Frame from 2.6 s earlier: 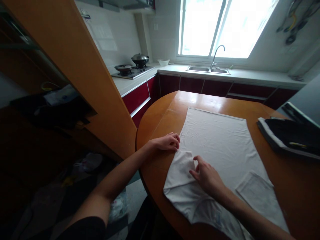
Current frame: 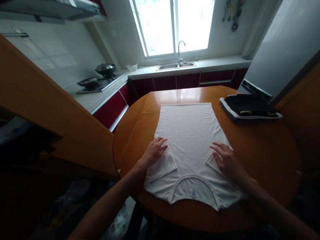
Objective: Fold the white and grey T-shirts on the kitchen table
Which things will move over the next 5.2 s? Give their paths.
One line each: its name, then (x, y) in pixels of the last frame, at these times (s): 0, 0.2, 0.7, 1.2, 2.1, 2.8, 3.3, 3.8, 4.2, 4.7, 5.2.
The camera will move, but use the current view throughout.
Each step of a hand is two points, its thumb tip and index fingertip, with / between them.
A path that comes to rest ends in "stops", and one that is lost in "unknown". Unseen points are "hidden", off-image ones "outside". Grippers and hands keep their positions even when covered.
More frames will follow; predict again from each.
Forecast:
left hand: (166, 145)/(167, 140) (159, 133)/(159, 135) (164, 146)/(162, 146) (165, 147)/(163, 147) (164, 146)/(167, 141) (171, 166)/(171, 150) (162, 202)/(167, 195) (158, 197)/(164, 196) (156, 196)/(159, 198) (154, 194)/(155, 199) (161, 150)/(160, 153)
right hand: (213, 154)/(208, 148) (201, 164)/(194, 160) (176, 184)/(170, 175) (176, 170)/(176, 172) (213, 150)/(210, 149) (219, 162)/(215, 150) (232, 202)/(225, 195) (235, 201)/(231, 199) (237, 200)/(232, 201) (241, 201)/(239, 206) (221, 154)/(222, 157)

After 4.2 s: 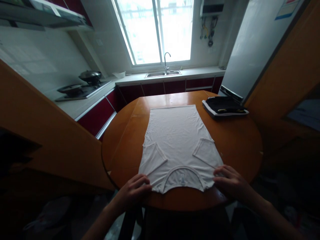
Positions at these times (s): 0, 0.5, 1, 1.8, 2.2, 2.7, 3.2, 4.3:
white T-shirt: (177, 142) (177, 142) (176, 137) (177, 138) (177, 137) (176, 128) stops
left hand: (148, 189)/(152, 191) (146, 187)/(148, 191) (151, 147)/(151, 150) (148, 152)/(146, 154) (148, 152)/(146, 154) (146, 131)/(145, 132) (152, 127)/(151, 128) (159, 135)/(159, 128)
right hand: (218, 180)/(215, 182) (220, 179)/(219, 184) (203, 144)/(205, 148) (207, 146)/(210, 150) (208, 144)/(210, 148) (203, 122)/(205, 125) (199, 123)/(201, 125) (191, 128)/(191, 123)

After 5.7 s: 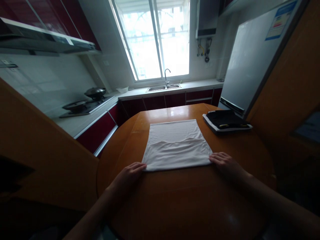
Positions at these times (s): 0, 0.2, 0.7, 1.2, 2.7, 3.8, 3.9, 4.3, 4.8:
white T-shirt: (176, 145) (176, 145) (179, 170) (179, 172) (176, 157) (176, 157) (176, 155) (172, 137) (172, 142)
left hand: (140, 170)/(147, 168) (142, 170)/(147, 169) (132, 209)/(139, 207) (130, 217)/(137, 214) (145, 146)/(145, 148) (149, 147)/(147, 146) (149, 146)/(146, 146) (140, 132)/(138, 130) (131, 136)/(131, 135)
right hand: (215, 162)/(208, 160) (216, 162)/(209, 161) (238, 196)/(227, 193) (242, 201)/(232, 198) (200, 136)/(201, 138) (198, 139)/(199, 138) (197, 138)/(200, 138) (201, 125)/(204, 124) (209, 124)/(210, 123)

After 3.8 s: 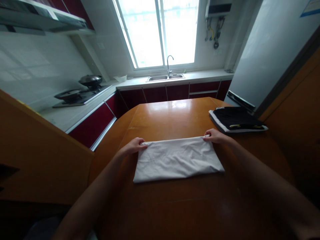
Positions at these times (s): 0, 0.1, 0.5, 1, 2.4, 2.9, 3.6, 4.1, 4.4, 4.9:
white T-shirt: (178, 159) (177, 158) (175, 140) (175, 150) (177, 162) stops
left hand: (148, 147)/(145, 145) (148, 146)/(145, 145) (136, 132)/(135, 128) (124, 138)/(125, 135) (167, 158)/(167, 148) (158, 151)/(158, 143) (163, 156)/(164, 146) (175, 165)/(179, 160) (205, 164)/(205, 152) (208, 167)/(209, 152)
right hand: (203, 139)/(205, 138) (203, 139)/(205, 138) (211, 126)/(213, 124) (224, 127)/(223, 124) (191, 156)/(191, 145) (200, 152)/(201, 143) (193, 162)/(187, 152) (199, 155)/(196, 146) (203, 139)/(202, 131) (211, 136)/(211, 135)

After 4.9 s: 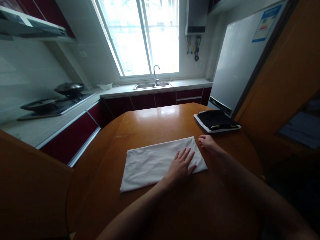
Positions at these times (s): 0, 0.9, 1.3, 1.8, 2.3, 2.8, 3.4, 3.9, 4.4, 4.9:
white T-shirt: (161, 162) (159, 164) (156, 165) (154, 165) (156, 164) (143, 163) (143, 168) stops
left hand: (195, 167)/(194, 153) (187, 151)/(184, 142) (184, 139)/(186, 138) (179, 143)/(180, 142) (170, 138)/(158, 127) unknown
right hand: (196, 138)/(197, 137) (192, 150)/(195, 149) (183, 148)/(183, 140) (181, 150)/(176, 144) (175, 169)/(182, 148) (165, 178)/(156, 161) (163, 181)/(153, 169) (162, 181)/(153, 168) (159, 184)/(154, 169) (151, 158)/(152, 148)

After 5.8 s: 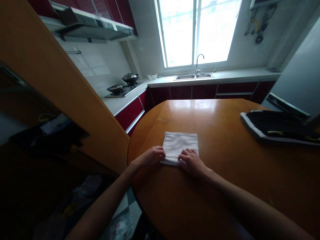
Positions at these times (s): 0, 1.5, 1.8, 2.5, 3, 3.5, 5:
white T-shirt: (180, 148) (180, 149) (180, 149) (177, 148) (178, 147) (182, 143) (284, 118)
left hand: (166, 160)/(165, 160) (177, 141)/(177, 134) (180, 141)/(179, 133) (167, 131)/(165, 130) (171, 131)/(167, 129) (173, 128)/(168, 123) (261, 105)/(255, 104)
right hand: (179, 164)/(179, 162) (185, 142)/(186, 134) (184, 141)/(187, 133) (193, 138)/(194, 136) (192, 142)/(195, 141) (199, 131)/(199, 132) (289, 103)/(298, 103)

